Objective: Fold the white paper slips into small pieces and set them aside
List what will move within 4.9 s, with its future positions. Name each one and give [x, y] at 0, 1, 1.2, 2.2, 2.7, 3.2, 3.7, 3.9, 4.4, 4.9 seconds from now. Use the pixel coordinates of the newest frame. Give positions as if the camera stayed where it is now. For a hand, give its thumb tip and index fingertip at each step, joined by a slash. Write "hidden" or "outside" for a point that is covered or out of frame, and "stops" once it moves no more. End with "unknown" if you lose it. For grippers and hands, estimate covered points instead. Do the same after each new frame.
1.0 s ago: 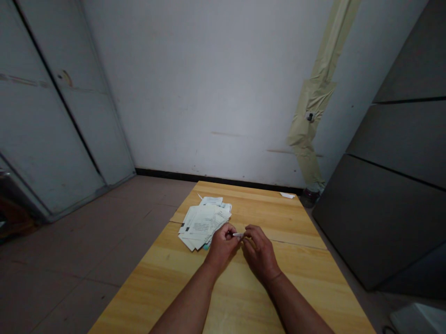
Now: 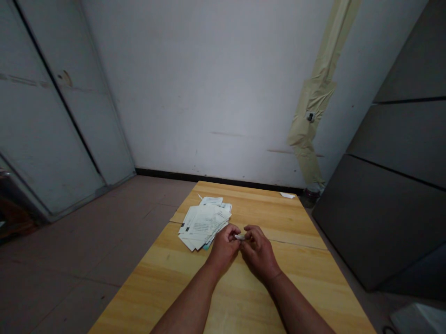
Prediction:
small folded white paper piece: [240, 237] [244, 240] [243, 243] [248, 244] [247, 243] [249, 247] [245, 239] [243, 238] stops
left hand: [243, 242]/[239, 236] [246, 244]/[247, 236] [244, 243]/[243, 238] [246, 243]/[246, 245] [246, 240]/[246, 244] [250, 246]/[245, 249] [246, 243]/[242, 245] [247, 241]/[241, 243] [248, 238]/[239, 238] [244, 238]/[239, 233]
right hand: [246, 243]/[245, 242] [246, 240]/[248, 244] [246, 243]/[247, 248] [252, 244]/[250, 247] [250, 246]/[249, 244] [249, 253]/[251, 250] [244, 246]/[244, 245] [244, 243]/[244, 242] [243, 237]/[244, 240] [243, 238]/[247, 235]

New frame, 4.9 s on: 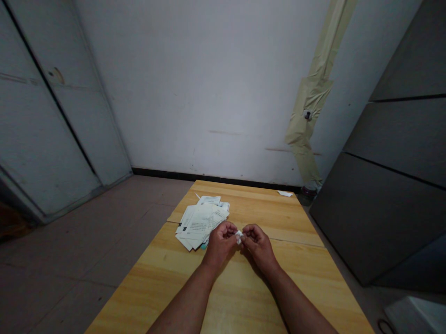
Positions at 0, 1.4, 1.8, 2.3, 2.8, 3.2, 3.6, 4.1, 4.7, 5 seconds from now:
left hand: [241, 236]/[236, 232] [243, 237]/[241, 225] [245, 236]/[240, 224] [246, 238]/[240, 221] [247, 239]/[237, 217] [247, 238]/[236, 216] [246, 237]/[235, 215] [247, 238]/[244, 239] [243, 237]/[242, 243] [247, 236]/[241, 239]
right hand: [241, 236]/[244, 234] [242, 240]/[245, 242] [241, 241]/[244, 244] [242, 240]/[245, 240] [243, 239]/[246, 241] [242, 236]/[246, 240] [241, 238]/[245, 237] stops

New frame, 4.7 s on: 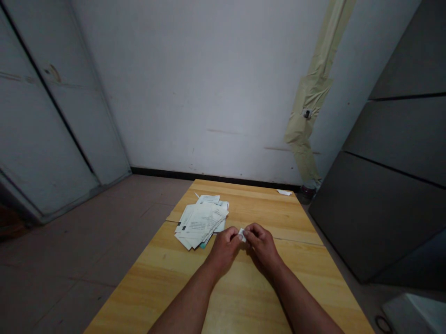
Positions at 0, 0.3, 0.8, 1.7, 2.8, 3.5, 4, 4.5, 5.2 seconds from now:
left hand: [243, 236]/[242, 242] [247, 235]/[241, 238] [241, 232]/[237, 236] [242, 234]/[242, 238] [233, 225]/[231, 228] [239, 232]/[235, 223] [237, 230]/[233, 228] [240, 235]/[239, 233] [239, 232]/[235, 227]
right hand: [244, 231]/[247, 236] [244, 230]/[246, 235] [240, 239]/[243, 242] [242, 233]/[243, 237] [248, 225]/[251, 229] [247, 227]/[248, 231] [246, 230]/[249, 225] [242, 238]/[241, 238] [242, 235]/[249, 235]

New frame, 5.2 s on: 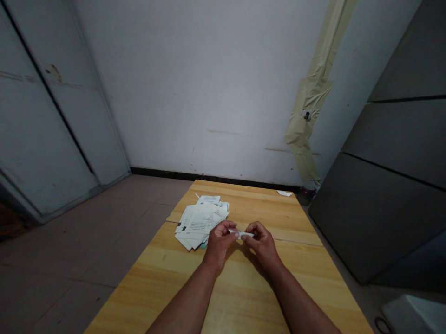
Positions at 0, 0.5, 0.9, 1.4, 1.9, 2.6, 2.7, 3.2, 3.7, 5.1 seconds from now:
left hand: [240, 233]/[235, 228] [242, 239]/[239, 224] [242, 238]/[239, 228] [240, 233]/[239, 235] [239, 232]/[238, 233] [243, 236]/[241, 235] [243, 236]/[241, 235] [238, 229]/[238, 228] [236, 225]/[237, 225] [237, 231]/[237, 231]

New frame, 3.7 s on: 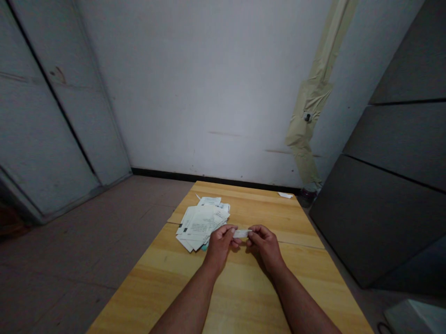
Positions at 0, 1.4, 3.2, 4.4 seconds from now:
small folded white paper piece: [241, 234] hidden [284, 199] [284, 199]
white printed paper slip: hidden hidden [219, 218] [240, 262]
left hand: [237, 227]/[237, 227] [238, 233]/[237, 233] [238, 239]/[248, 231] unknown

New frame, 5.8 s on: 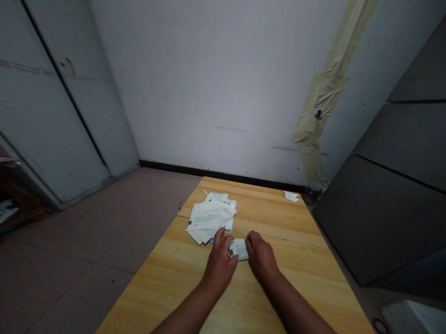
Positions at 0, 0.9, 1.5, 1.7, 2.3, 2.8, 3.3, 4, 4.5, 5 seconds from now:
left hand: [231, 257]/[235, 241] [231, 261]/[238, 259] [231, 260]/[235, 264] [231, 261]/[235, 265] [235, 255]/[239, 256] [237, 259]/[243, 261] [235, 260]/[243, 259] stops
right hand: [249, 241]/[248, 247] [251, 239]/[249, 246] [249, 239]/[248, 246] [248, 240]/[248, 246] [248, 240]/[247, 246] [249, 241]/[246, 245] [256, 237]/[257, 237] [252, 258]/[251, 236] [262, 259]/[255, 237] [249, 261]/[249, 237]

